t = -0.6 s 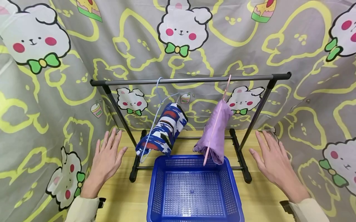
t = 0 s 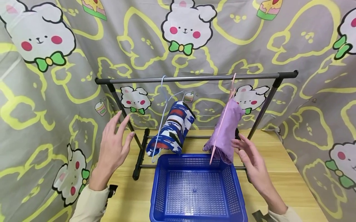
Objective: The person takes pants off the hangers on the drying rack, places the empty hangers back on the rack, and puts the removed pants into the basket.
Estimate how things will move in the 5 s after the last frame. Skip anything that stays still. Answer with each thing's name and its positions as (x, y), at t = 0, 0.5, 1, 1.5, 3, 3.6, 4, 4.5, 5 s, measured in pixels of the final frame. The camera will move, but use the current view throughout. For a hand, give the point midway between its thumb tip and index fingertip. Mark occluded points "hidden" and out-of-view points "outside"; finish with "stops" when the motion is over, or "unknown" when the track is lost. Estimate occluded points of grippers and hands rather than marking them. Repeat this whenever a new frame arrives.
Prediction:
purple pants: (225, 133) (225, 133) (224, 129) (215, 130) (220, 130) (218, 133) (221, 137) (228, 130) (234, 139)
pink hanger: (224, 118) (224, 118) (222, 120) (225, 119) (230, 113) (229, 114) (231, 114) (248, 110) (254, 116)
left hand: (130, 124) (133, 104) (137, 82) (137, 79) stops
right hand: (242, 144) (218, 146) (216, 144) (223, 146) (254, 140) (262, 137) (269, 138) (287, 136) (301, 141)

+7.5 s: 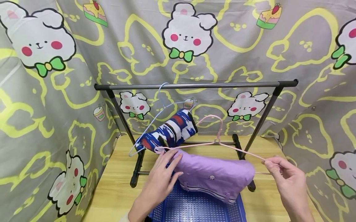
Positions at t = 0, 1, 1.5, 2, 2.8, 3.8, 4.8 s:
purple pants: (214, 176) (207, 184) (205, 183) (205, 184) (214, 193) (198, 190) (194, 190)
pink hanger: (216, 150) (202, 157) (200, 156) (190, 162) (189, 165) (229, 167) (261, 136)
left hand: (182, 165) (183, 171) (180, 172) (185, 173) (196, 181) (174, 178) (169, 180)
right hand: (267, 163) (252, 164) (249, 166) (240, 169) (234, 173) (279, 180) (317, 165)

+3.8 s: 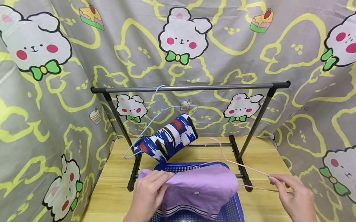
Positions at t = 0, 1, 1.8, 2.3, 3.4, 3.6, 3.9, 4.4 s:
purple pants: (196, 191) (191, 191) (192, 189) (195, 190) (196, 191) (196, 192) (196, 194) (195, 199)
pink hanger: (226, 168) (257, 136) (266, 117) (261, 120) (259, 123) stops
left hand: (172, 180) (167, 181) (168, 180) (171, 182) (171, 182) (171, 182) (173, 183) (179, 192)
right hand: (274, 179) (310, 163) (314, 144) (305, 148) (270, 160) (241, 165) (210, 182) (208, 189)

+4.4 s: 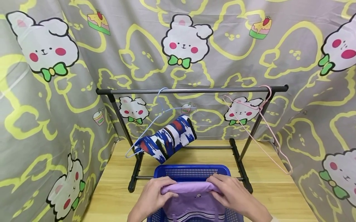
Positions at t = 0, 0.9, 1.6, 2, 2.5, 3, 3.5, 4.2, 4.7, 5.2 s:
purple pants: (195, 199) (193, 177) (191, 188) (192, 195) (192, 198) stops
left hand: (179, 192) (181, 183) (183, 198) (186, 207) (183, 210) (178, 190) (161, 164) (137, 138) stops
right hand: (208, 190) (209, 186) (207, 199) (204, 209) (204, 205) (205, 187) (211, 153) (220, 109) (224, 93) (224, 89)

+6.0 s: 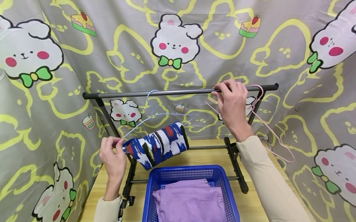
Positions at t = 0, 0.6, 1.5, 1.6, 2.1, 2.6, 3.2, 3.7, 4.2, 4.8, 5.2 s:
blue, white and red patterned pants: (157, 145) (155, 144) (153, 148) (155, 150) (162, 160) (164, 168) (171, 172) (175, 173) (181, 175) (184, 181) (184, 183)
light blue hanger: (155, 125) (152, 123) (145, 124) (147, 127) (157, 138) (163, 147) (171, 153) (174, 154) (181, 155) (188, 161) (190, 162)
left hand: (120, 140) (115, 135) (101, 139) (103, 141) (113, 153) (120, 162) (130, 166) (133, 168) (139, 168) (145, 170) (148, 172)
right hand: (215, 89) (214, 89) (214, 88) (214, 88) (214, 88) (215, 89) (221, 101) (225, 141) (206, 174) (198, 176) (196, 178)

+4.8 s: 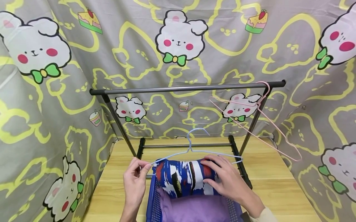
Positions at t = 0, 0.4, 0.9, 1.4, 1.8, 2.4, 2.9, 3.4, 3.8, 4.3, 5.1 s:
blue, white and red patterned pants: (187, 177) (188, 179) (189, 182) (188, 182) (187, 181) (185, 184) (185, 185) (186, 184) (191, 180) (193, 186) (191, 189)
light blue hanger: (191, 157) (194, 159) (195, 160) (196, 161) (193, 158) (195, 158) (195, 160) (188, 157) (173, 149) (153, 132) (143, 119)
left hand: (150, 166) (152, 167) (153, 168) (157, 170) (155, 170) (156, 172) (158, 174) (151, 171) (140, 168) (126, 160) (123, 146)
right hand: (202, 173) (200, 175) (200, 176) (202, 175) (201, 175) (199, 175) (198, 175) (206, 173) (216, 173) (214, 178) (211, 181)

